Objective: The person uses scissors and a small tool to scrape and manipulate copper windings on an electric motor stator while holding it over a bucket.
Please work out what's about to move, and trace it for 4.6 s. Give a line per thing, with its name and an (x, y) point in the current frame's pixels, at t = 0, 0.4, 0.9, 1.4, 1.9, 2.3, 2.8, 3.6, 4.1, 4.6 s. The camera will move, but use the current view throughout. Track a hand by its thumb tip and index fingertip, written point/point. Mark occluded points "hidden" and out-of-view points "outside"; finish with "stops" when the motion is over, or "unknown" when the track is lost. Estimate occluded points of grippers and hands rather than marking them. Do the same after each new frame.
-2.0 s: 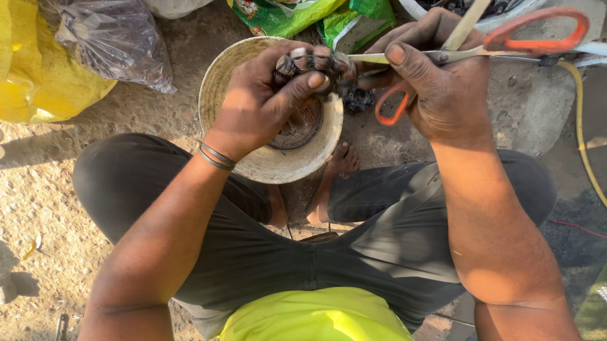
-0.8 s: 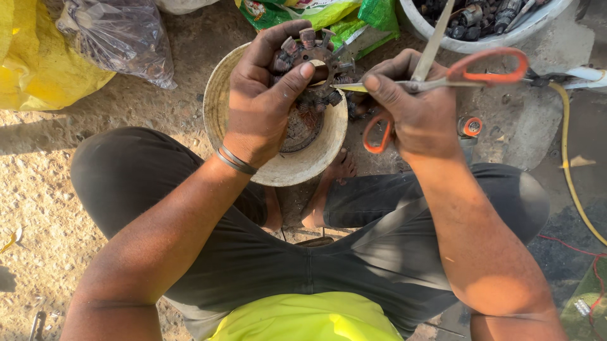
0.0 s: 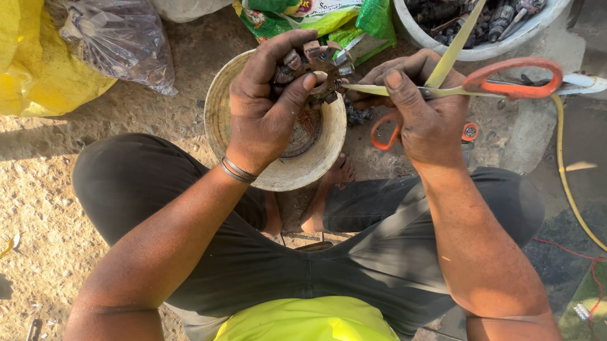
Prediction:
motor stator with copper windings: (315, 74) (326, 76) (315, 81) (309, 70) (305, 75) (309, 77) (308, 80) (334, 101) stops
orange-handled scissors: (429, 92) (421, 88) (411, 84) (416, 86) (416, 87) (421, 83) (426, 89) (439, 89) (446, 93) (434, 87)
left hand: (316, 80)/(306, 43) (324, 89)/(318, 53) (307, 75)/(307, 34) (310, 72)/(298, 34) (317, 83)/(304, 58) (319, 86)/(309, 59) (323, 93)/(309, 54) (340, 135)/(318, 98) (338, 112)/(326, 99) (335, 125)/(332, 54)
right hand: (391, 77)/(385, 81) (383, 71)/(380, 81) (390, 71)/(383, 80) (381, 78)/(377, 74) (370, 86)/(374, 79) (376, 74)/(383, 71) (381, 82)/(388, 81) (397, 81)/(402, 81) (393, 87)/(400, 88) (383, 82)/(390, 78)

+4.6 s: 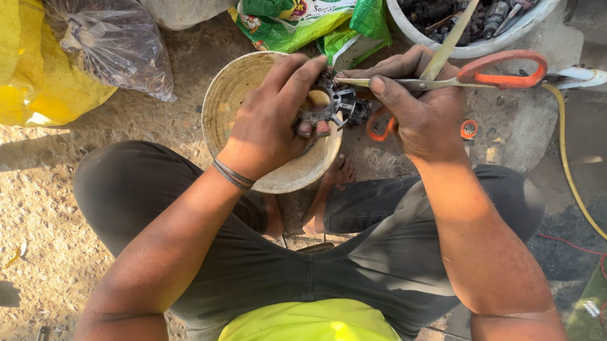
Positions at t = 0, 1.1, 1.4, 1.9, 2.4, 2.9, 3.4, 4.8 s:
motor stator with copper windings: (324, 100) (308, 99) (306, 100) (308, 98) (305, 98) (310, 103) (307, 96) (316, 110)
orange-handled scissors: (425, 84) (418, 99) (415, 92) (426, 87) (409, 109) (427, 89) (433, 90) (417, 91)
left hand: (329, 125)/(322, 55) (313, 94)/(312, 67) (309, 100)/(311, 71) (308, 100)/(309, 74) (308, 103)/(311, 73) (313, 112)/(316, 91) (313, 105)/(311, 80) (331, 125)/(324, 99)
right hand: (374, 81)/(381, 76) (366, 90)/(381, 91) (362, 94)/(379, 90) (375, 86)/(388, 86) (354, 91)/(368, 99) (378, 101)/(395, 96) (384, 96)/(398, 97) (375, 107)/(383, 110)

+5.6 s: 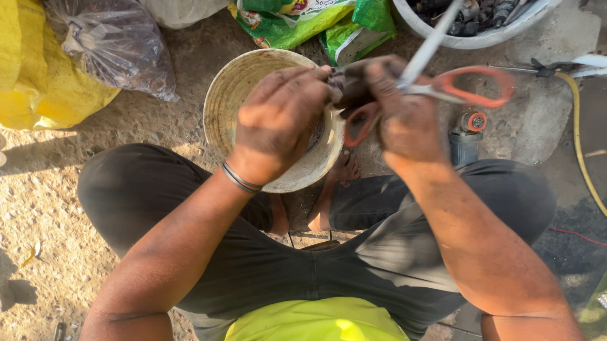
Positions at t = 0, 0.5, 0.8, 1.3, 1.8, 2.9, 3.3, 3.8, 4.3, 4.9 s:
motor stator with copper windings: (334, 91) (323, 105) (311, 84) (291, 80) (291, 81) (293, 93) (293, 87) (292, 84) (294, 93) (291, 94)
orange-handled scissors: (406, 87) (406, 92) (411, 89) (444, 87) (420, 103) (425, 85) (424, 80) (427, 88) (424, 82) (406, 81)
left hand: (321, 98)/(323, 87) (345, 137)/(331, 37) (311, 97)/(314, 69) (300, 91)/(313, 50) (303, 93)/(312, 53) (311, 109)/(323, 69) (306, 99)/(312, 68) (304, 95)/(314, 71) (305, 104)/(307, 81) (300, 99)/(307, 79)
right hand: (372, 75)/(355, 82) (357, 90)/(359, 68) (362, 91)/(362, 66) (399, 68)/(390, 61) (368, 95)/(368, 86) (379, 93)/(373, 86) (378, 85)/(370, 81) (376, 84)/(371, 78) (379, 90)/(375, 86) (371, 92)/(366, 93)

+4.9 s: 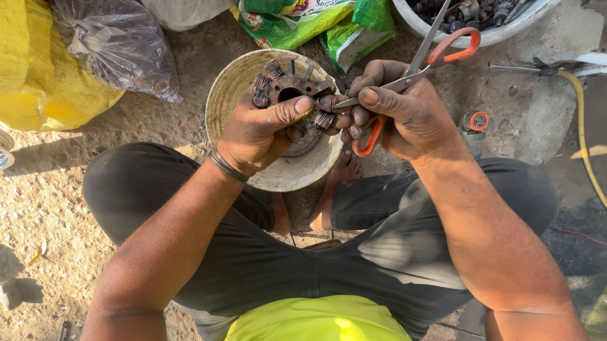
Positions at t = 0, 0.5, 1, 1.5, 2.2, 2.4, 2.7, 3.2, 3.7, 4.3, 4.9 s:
motor stator with copper windings: (293, 95) (300, 101) (295, 88) (290, 84) (285, 81) (288, 87) (295, 92) (274, 75) (295, 93) (279, 83) (280, 83)
orange-handled scissors: (407, 81) (390, 87) (410, 80) (404, 102) (393, 124) (397, 123) (399, 125) (468, 80) (382, 115) (409, 110) (407, 110)
left hand: (302, 100)/(309, 80) (305, 107)/(323, 91) (303, 92)/(317, 81) (300, 82)/(305, 73) (303, 84)/(306, 81) (293, 80)/(309, 80) (304, 89)/(313, 86) (288, 77)/(288, 75) (308, 98)/(312, 85) (285, 76)/(303, 74) (284, 78)/(304, 80)
right hand: (372, 93)/(367, 93) (370, 99)/(363, 103) (369, 84)/(368, 83) (349, 92)/(353, 88) (336, 102)/(342, 96) (334, 106)/(339, 95) (337, 108)/(347, 106) (395, 66)/(395, 64) (331, 104)/(338, 88) (360, 97)/(361, 84) (357, 104)/(358, 97)

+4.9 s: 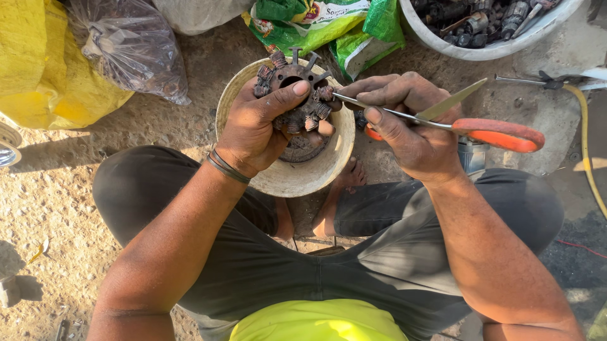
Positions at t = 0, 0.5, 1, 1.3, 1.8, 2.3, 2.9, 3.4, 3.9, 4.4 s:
motor stator with copper windings: (294, 89) (297, 89) (299, 89) (298, 94) (306, 94) (301, 83) (312, 95) (317, 100) (317, 98) (325, 106)
orange-handled scissors: (419, 119) (426, 115) (419, 110) (419, 104) (405, 119) (420, 97) (391, 102) (396, 110) (390, 108) (405, 103)
left hand: (298, 84)/(317, 87) (303, 86)/(318, 84) (309, 89)/(316, 80) (304, 94)/(322, 93) (320, 99)/(320, 93) (317, 88)/(313, 89) (331, 101)/(327, 85) (336, 105)/(331, 83) (333, 104)/(327, 87) (343, 116)/(343, 94)
right hand: (370, 112)/(371, 105) (373, 110)/(376, 104) (372, 101)/(372, 97) (375, 112)/(375, 102) (355, 108)/(361, 103) (385, 83)/(372, 82) (345, 101)/(350, 96) (353, 103)/(352, 98) (348, 105)/(351, 100) (355, 102)/(358, 94)

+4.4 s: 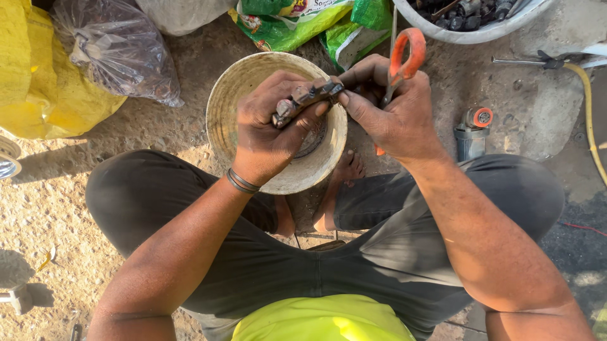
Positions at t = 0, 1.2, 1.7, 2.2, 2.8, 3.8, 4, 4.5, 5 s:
motor stator with copper windings: (307, 100) (289, 94) (291, 95) (284, 83) (280, 83) (283, 86) (281, 86) (284, 78) (277, 82)
orange-handled scissors: (390, 93) (419, 93) (409, 90) (415, 82) (369, 117) (350, 70) (358, 80) (379, 91) (378, 78)
left hand: (327, 110)/(324, 87) (297, 95)/(301, 87) (299, 98)/(304, 91) (285, 77)/(290, 71) (284, 74)/(289, 70) (285, 81)/(287, 74) (285, 78)/(287, 74) (299, 84)/(293, 72) (277, 74)/(282, 67)
right hand: (339, 95)/(342, 87) (350, 102)/(351, 94) (344, 100)/(345, 96) (368, 87)/(349, 77) (327, 108)/(336, 106) (335, 98)/(342, 104) (331, 103)/(335, 68) (341, 88)/(337, 92) (346, 84)/(344, 92)

